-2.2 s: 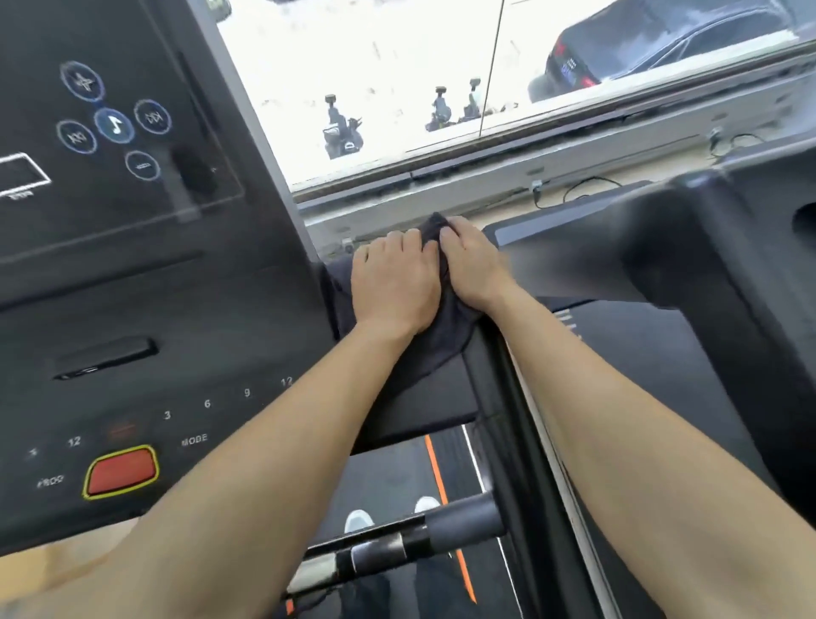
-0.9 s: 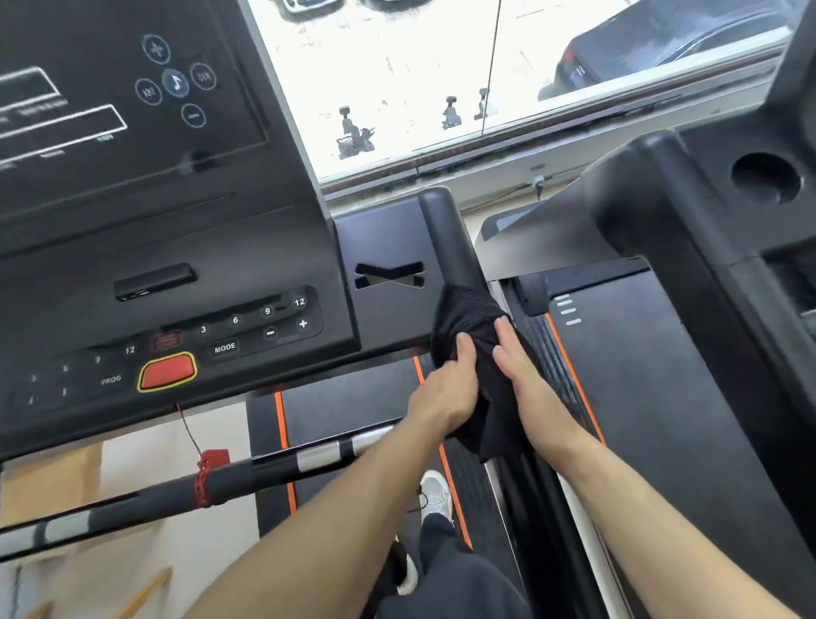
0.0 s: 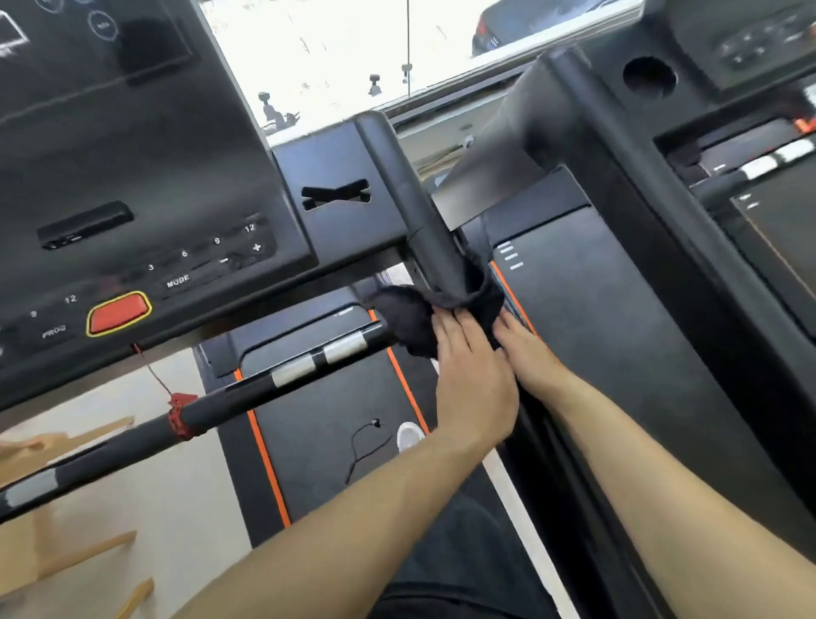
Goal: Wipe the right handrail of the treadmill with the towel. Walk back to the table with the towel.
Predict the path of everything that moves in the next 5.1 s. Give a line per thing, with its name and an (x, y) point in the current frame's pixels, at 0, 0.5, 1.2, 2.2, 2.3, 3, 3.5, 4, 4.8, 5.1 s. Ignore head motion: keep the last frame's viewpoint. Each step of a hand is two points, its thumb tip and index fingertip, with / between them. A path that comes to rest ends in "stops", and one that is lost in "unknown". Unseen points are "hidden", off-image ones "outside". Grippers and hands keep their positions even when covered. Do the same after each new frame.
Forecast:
black towel: (449, 310) (466, 324) (538, 453) outside (622, 603) outside outside (612, 610) outside outside
left hand: (498, 347)/(456, 309) (474, 325)/(440, 323) (567, 463)/(501, 424) outside/(577, 580) (647, 613)/(569, 556) unknown
right hand: (494, 322)/(481, 307) (478, 313)/(465, 313) (561, 448)/(538, 461) (654, 612)/outside (634, 575)/(626, 602) unknown

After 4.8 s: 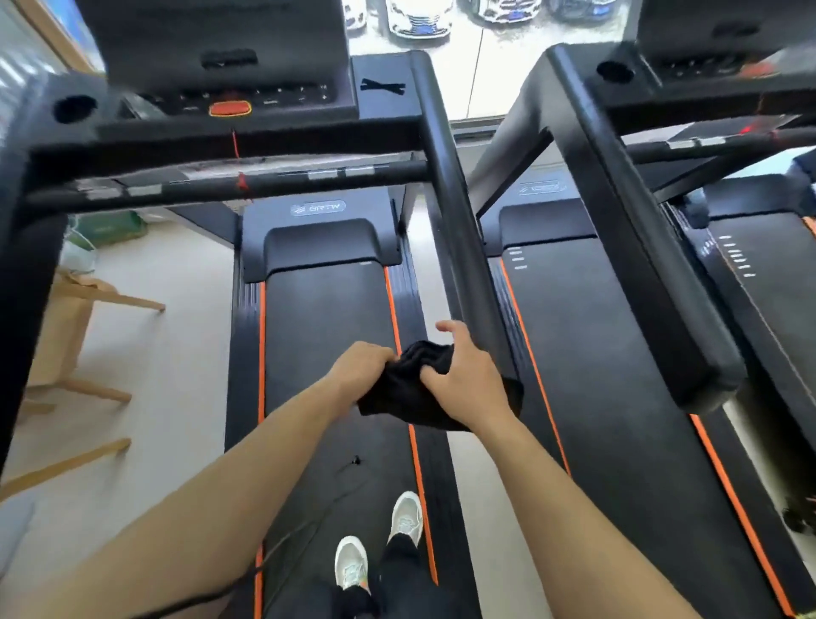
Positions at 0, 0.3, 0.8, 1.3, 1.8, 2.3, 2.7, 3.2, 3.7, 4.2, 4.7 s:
black towel: (414, 387) (287, 482) outside outside outside outside outside outside outside outside outside
left hand: (396, 366)/(403, 376) (248, 448)/(248, 449) outside outside outside outside outside outside outside outside outside
right hand: (428, 368)/(437, 327) (287, 419)/(286, 435) outside outside outside unknown

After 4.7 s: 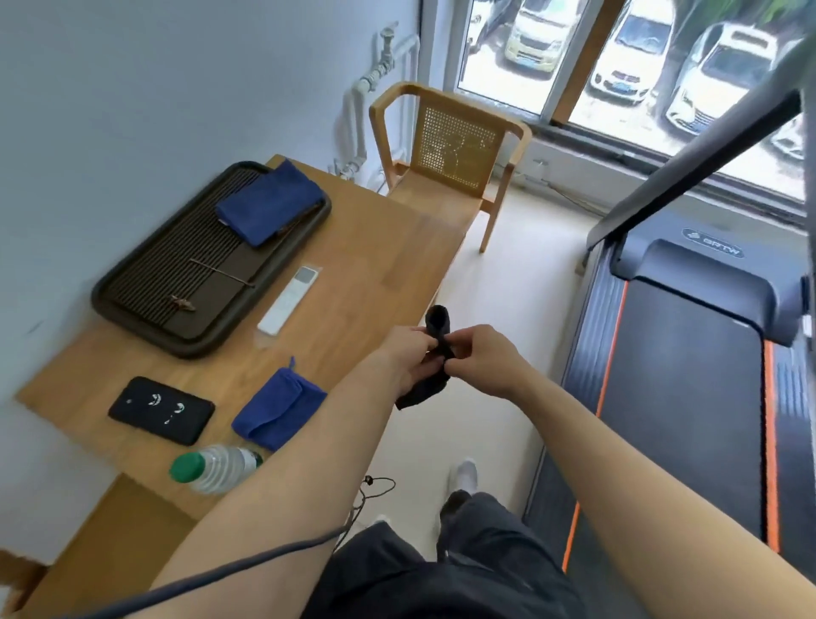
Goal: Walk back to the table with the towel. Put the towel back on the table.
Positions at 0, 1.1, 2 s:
black towel: (433, 357) (300, 274) (322, 334)
left hand: (429, 349)/(441, 339) (269, 300)/(267, 294) (295, 346)/(285, 339)
right hand: (455, 367)/(454, 367) (323, 243)/(309, 252) (332, 312)/(315, 295)

